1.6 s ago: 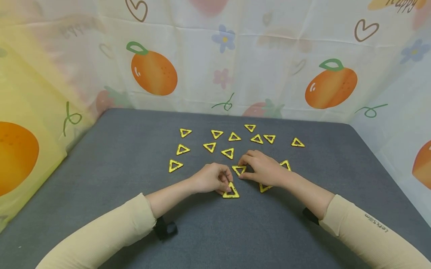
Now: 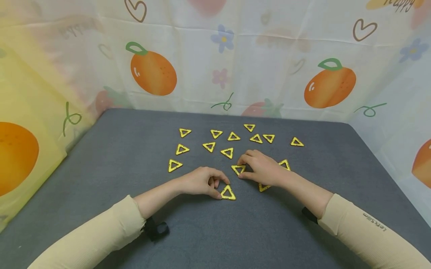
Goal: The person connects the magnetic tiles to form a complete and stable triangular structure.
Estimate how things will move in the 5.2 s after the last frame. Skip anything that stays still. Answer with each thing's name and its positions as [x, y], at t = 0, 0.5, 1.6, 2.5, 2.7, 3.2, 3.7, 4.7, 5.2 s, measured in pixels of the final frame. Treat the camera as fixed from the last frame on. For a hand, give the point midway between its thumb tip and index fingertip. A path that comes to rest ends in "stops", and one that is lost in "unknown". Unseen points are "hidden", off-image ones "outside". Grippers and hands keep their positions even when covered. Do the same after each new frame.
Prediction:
yellow and red triangular magnetic tile: [238, 170] [239, 169] [239, 178] [236, 188] stops
right hand: [234, 171] [234, 171] [237, 172] [235, 182] [234, 183] [232, 184] [229, 189] [227, 192] [226, 192]

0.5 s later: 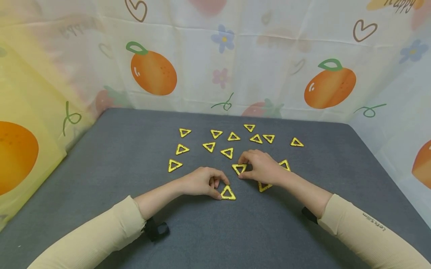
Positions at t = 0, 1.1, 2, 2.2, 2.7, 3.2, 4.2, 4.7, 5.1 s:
yellow and red triangular magnetic tile: [239, 169] [239, 178] [236, 188] stops
left hand: [222, 191] [222, 192] [221, 192] [221, 192] [221, 192] [221, 193] [219, 192] [219, 192] [215, 185]
right hand: [234, 171] [236, 172] [235, 182] [234, 183] [232, 184] [229, 189] [227, 192] stops

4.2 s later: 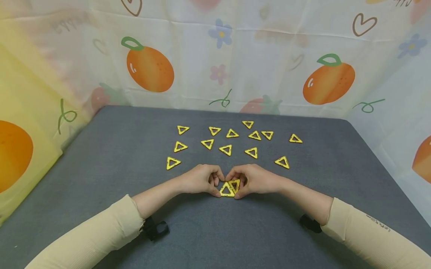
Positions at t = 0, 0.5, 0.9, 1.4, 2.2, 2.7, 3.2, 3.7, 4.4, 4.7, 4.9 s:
yellow and red triangular magnetic tile: [172, 162] [172, 162] [172, 162] [172, 162] [172, 162] [172, 162] [172, 157] [183, 158] [210, 174] [215, 179] [217, 181]
left hand: [218, 189] [218, 189] [214, 182] [182, 155] [170, 161] [169, 162] [169, 158] [179, 155] [208, 171] [213, 177] [215, 179]

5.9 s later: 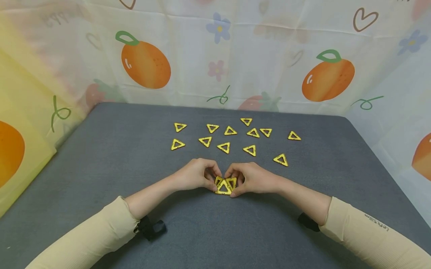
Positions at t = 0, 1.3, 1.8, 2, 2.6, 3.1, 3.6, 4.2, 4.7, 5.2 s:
left hand: [215, 184] [219, 188] [220, 188] [220, 187] [218, 187] [218, 187] [212, 179] [173, 137] [174, 143] [173, 143]

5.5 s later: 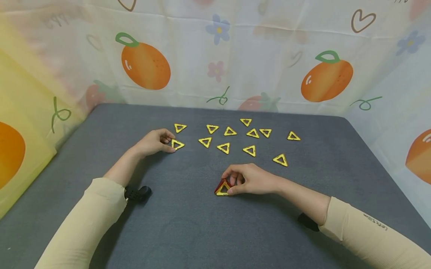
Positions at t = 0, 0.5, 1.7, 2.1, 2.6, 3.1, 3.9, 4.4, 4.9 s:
yellow and red triangular magnetic tile: [177, 144] [178, 145] [203, 166] [211, 176] [222, 186] stops
left hand: [172, 145] [174, 142] [199, 165] [206, 173] [217, 184] [219, 183] [221, 186] [218, 187] [217, 188]

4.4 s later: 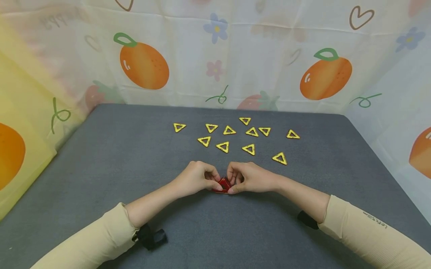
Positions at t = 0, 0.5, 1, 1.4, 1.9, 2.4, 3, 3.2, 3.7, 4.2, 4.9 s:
yellow and red triangular magnetic tile: [223, 191] [223, 192] [223, 192] [222, 187] [210, 168] [186, 153] [160, 142] [154, 141] [145, 146] stops
yellow and red triangular magnetic tile: [228, 183] [227, 183] [227, 183] [225, 179] [213, 160] [189, 145] [163, 135] [157, 134] [149, 140] stops
yellow and red triangular magnetic tile: hidden hidden hidden hidden [207, 161] [183, 146] [157, 135] [151, 134] [142, 140] stops
yellow and red triangular magnetic tile: [223, 186] [223, 186] [223, 186] [222, 182] [210, 164] [185, 149] [160, 138] [153, 137] [144, 143] stops
left hand: [217, 185] [216, 187] [216, 188] [215, 184] [204, 165] [179, 149] [155, 138] [148, 136] [138, 141] stops
right hand: [224, 186] [224, 189] [224, 189] [223, 184] [211, 166] [186, 145] [162, 138] [156, 136] [148, 142] stops

